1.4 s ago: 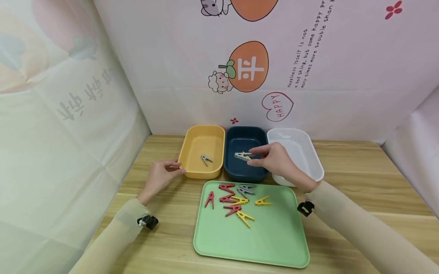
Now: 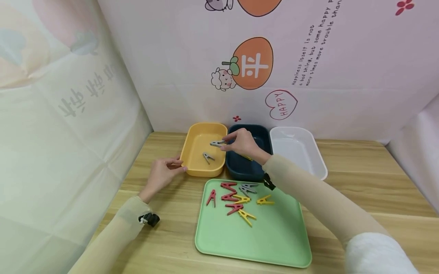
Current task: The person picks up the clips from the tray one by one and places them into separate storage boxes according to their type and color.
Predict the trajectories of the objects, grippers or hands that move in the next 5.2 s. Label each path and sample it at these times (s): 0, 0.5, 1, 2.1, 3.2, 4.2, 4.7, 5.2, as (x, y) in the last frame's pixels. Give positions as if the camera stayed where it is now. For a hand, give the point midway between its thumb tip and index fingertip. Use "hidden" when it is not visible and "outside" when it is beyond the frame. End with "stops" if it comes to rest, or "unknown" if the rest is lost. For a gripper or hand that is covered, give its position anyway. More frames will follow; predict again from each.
gray clothespin: (217, 144) (210, 143) (208, 143) (211, 154) stops
right hand: (226, 145) (219, 142) (215, 143) (216, 143) (255, 192) (275, 207) (274, 212) (263, 215)

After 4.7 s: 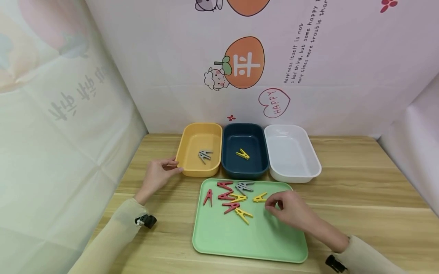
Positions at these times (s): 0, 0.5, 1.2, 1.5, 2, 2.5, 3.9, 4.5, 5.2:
red clothespin: (231, 206) (231, 206) (231, 206) (231, 206) (231, 207) (233, 207) (254, 211) (262, 212) (262, 212)
right hand: (270, 209) (259, 212) (247, 206) (244, 206) (241, 206) (244, 207) (262, 215) (270, 217) (269, 217)

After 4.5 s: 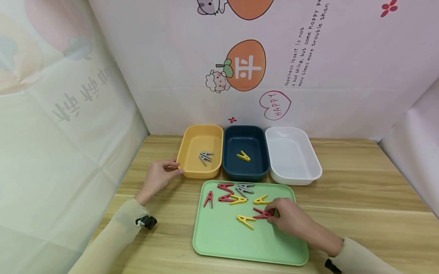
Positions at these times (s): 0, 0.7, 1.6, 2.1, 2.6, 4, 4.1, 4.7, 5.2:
red clothespin: (263, 214) (263, 214) (265, 210) (268, 199) (276, 183) (289, 152) (288, 152) (285, 152) (283, 154)
right hand: (270, 219) (270, 219) (273, 214) (276, 202) (285, 186) (297, 155) (296, 155) (294, 154) (292, 156)

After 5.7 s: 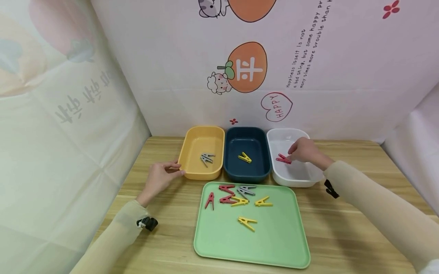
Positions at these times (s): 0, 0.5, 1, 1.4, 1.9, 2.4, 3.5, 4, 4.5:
yellow clothespin: (263, 202) (263, 202) (263, 202) (263, 202) (263, 202) (263, 202) (264, 207) (269, 210) (270, 210)
right hand: (293, 157) (296, 168) (292, 185) (292, 199) (287, 212) (277, 214) (272, 209) (278, 213) (280, 214)

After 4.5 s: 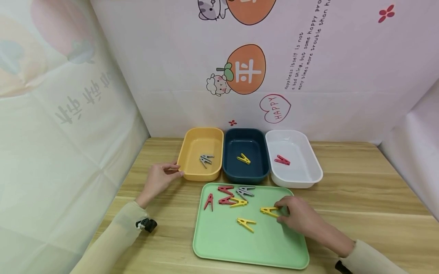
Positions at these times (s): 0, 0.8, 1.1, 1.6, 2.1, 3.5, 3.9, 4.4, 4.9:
yellow clothespin: (269, 211) (271, 212) (271, 213) (269, 208) (269, 195) (270, 161) (266, 154) (260, 148) (253, 144)
right hand: (279, 215) (280, 215) (281, 215) (281, 210) (280, 198) (281, 163) (277, 155) (270, 149) (263, 145)

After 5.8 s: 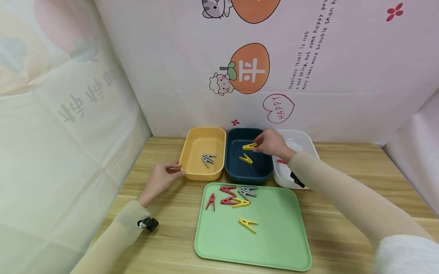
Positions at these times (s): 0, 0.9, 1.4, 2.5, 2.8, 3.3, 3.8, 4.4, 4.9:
right hand: (258, 146) (255, 147) (256, 148) (271, 186) (277, 198) (286, 211) (287, 218) (272, 226) (258, 229)

